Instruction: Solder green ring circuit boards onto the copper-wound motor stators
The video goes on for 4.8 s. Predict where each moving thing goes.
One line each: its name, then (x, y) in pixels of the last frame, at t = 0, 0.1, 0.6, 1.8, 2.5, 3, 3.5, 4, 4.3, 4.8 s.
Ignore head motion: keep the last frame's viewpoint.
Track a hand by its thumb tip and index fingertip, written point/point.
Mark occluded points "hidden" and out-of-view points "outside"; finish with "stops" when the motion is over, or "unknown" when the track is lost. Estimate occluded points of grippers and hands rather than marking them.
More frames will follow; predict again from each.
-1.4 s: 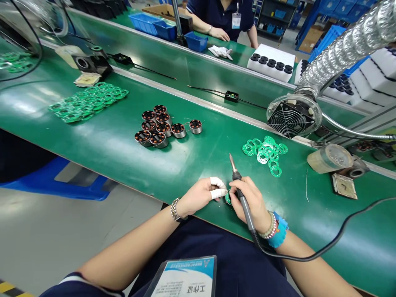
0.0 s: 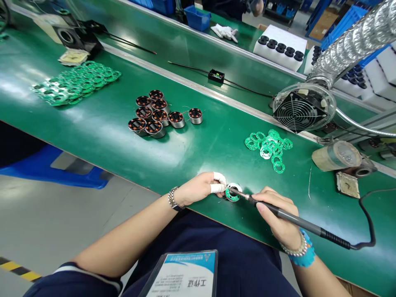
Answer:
soldering iron: (280, 213) (282, 213) (252, 202) (264, 213) (280, 224) (255, 204) (255, 211) (250, 216) (248, 216) (250, 213)
left hand: (228, 189)/(227, 191) (229, 190)/(227, 191) (226, 200)/(225, 194) (231, 195)/(227, 196) (228, 192)/(227, 195) (227, 193)/(226, 195) (228, 204)/(229, 205) (232, 202)/(228, 201) stops
right hand: (258, 205)/(251, 201) (260, 205)/(254, 197) (238, 200)/(234, 188) (247, 201)/(241, 197) (258, 213)/(250, 210) (241, 199)/(237, 191) (240, 204)/(239, 193) (237, 206)/(233, 203) (237, 205)/(231, 201) (240, 202)/(234, 198)

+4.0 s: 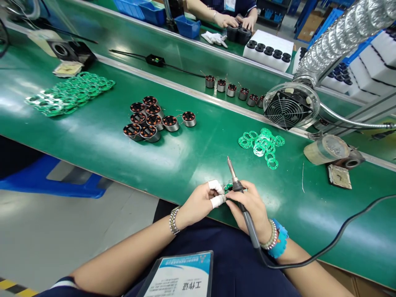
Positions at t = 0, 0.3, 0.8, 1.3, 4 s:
soldering iron: (244, 210) (242, 210) (243, 207) (275, 225) hidden
left hand: (227, 198)/(223, 198) (228, 199)/(224, 198) (227, 197)/(224, 200) (225, 196)/(221, 200) (196, 66)/(194, 64)
right hand: (231, 201)/(227, 198) (232, 200)/(225, 197) (234, 198)/(228, 193) (255, 214)/(247, 207) unknown

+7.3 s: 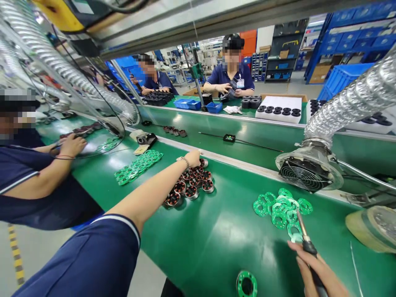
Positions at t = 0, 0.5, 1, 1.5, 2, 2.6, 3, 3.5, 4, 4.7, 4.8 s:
soldering iron: (314, 264) outside outside outside outside outside outside outside outside outside outside
stator with green ring board: (246, 285) (246, 285) (247, 287) (246, 287) (245, 290) (245, 290) (245, 292) outside (245, 296) stops
left hand: (205, 160)/(204, 156) (210, 245)/(215, 231) outside/(238, 289) (232, 294)/(236, 294) (230, 294)/(234, 295) outside (231, 296)/(239, 272) outside/(236, 294) outside (240, 286)/(240, 268) (240, 290)/(244, 270)
right hand: (297, 266)/(295, 255) outside/(262, 288) outside/(250, 283) outside/(246, 286) outside/(246, 289) outside/(246, 290) outside/(246, 288) outside/(247, 291) stops

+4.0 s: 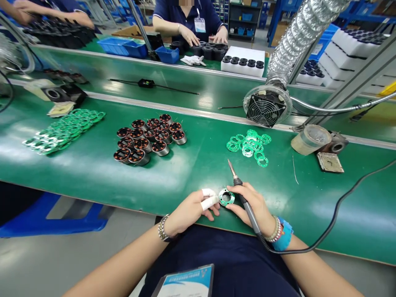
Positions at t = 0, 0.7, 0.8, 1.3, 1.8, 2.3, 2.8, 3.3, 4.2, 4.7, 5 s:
soldering iron: (247, 206) (245, 205) (245, 205) (248, 209) (248, 208) (248, 208) (252, 206) (251, 205) (285, 170) (284, 173) (270, 171)
stator with green ring board: (226, 198) (226, 197) (227, 196) (229, 201) (229, 201) (229, 201) (228, 201) (228, 201) (221, 103) (222, 105) (214, 105)
left hand: (220, 198)/(219, 204) (222, 191)/(221, 183) (223, 193)/(224, 184) (212, 205)/(221, 201) (223, 197)/(222, 202) (226, 198)/(222, 199) (217, 213)/(223, 198) (233, 211)/(229, 194) (228, 107)/(219, 101) (228, 109)/(217, 91) (184, 128)/(175, 113)
right hand: (230, 205)/(228, 189) (229, 205)/(227, 190) (230, 204)/(227, 190) (232, 210)/(229, 195) (232, 209)/(230, 195) (231, 210)/(229, 194) (232, 209)/(235, 189) (237, 208)/(235, 193) (271, 167)/(275, 153) (272, 169)/(275, 156) (263, 166)/(263, 154)

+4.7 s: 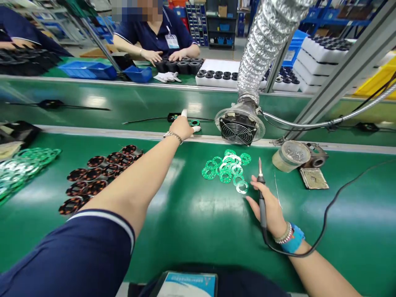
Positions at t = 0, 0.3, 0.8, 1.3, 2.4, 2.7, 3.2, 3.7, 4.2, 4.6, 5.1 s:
soldering iron: (262, 203) (249, 199) (231, 242) (231, 264) (252, 262) (260, 253) (256, 254) stops
stator with green ring board: (194, 125) (67, 140) stops
copper-wound stator: (143, 172) (143, 172) (147, 177) (187, 249) (185, 258) (189, 250) (189, 253) (190, 253) stops
green ring circuit board: (242, 187) (241, 185) (221, 229) (216, 241) stops
left hand: (201, 129)/(186, 111) (143, 164)/(132, 147) (158, 183)/(156, 180) (173, 281)/(173, 228) (186, 267)/(192, 247) (187, 260)/(196, 245) (188, 259)/(196, 248) (190, 258)/(197, 247) stops
right hand: (249, 197)/(250, 184) (241, 193)/(239, 181) (221, 243)/(213, 230) (218, 255)/(209, 246) (233, 250)/(226, 243) (242, 248)/(237, 243) (238, 254)/(231, 252) stops

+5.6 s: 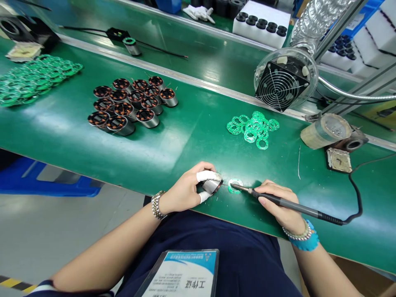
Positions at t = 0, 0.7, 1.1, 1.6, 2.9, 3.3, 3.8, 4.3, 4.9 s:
soldering iron: (279, 201) (275, 200) (273, 200) (269, 194) (242, 188) (251, 183) (249, 183) (251, 195) (240, 194)
copper-wound stator: (212, 186) (212, 186) (220, 187) (219, 185) (217, 188) (219, 188) (219, 188) (220, 194) (217, 195)
green ring circuit board: (235, 186) (235, 186) (247, 186) (243, 182) (221, 183) (220, 184) (219, 184) (223, 188) (222, 189)
left hand: (210, 190)/(221, 182) (210, 189)/(222, 182) (224, 199)/(228, 179) (224, 198)/(221, 174) (218, 196)/(221, 188) (219, 197)/(221, 186) (218, 196)/(220, 187) (211, 200)/(214, 180) (218, 190)/(214, 188)

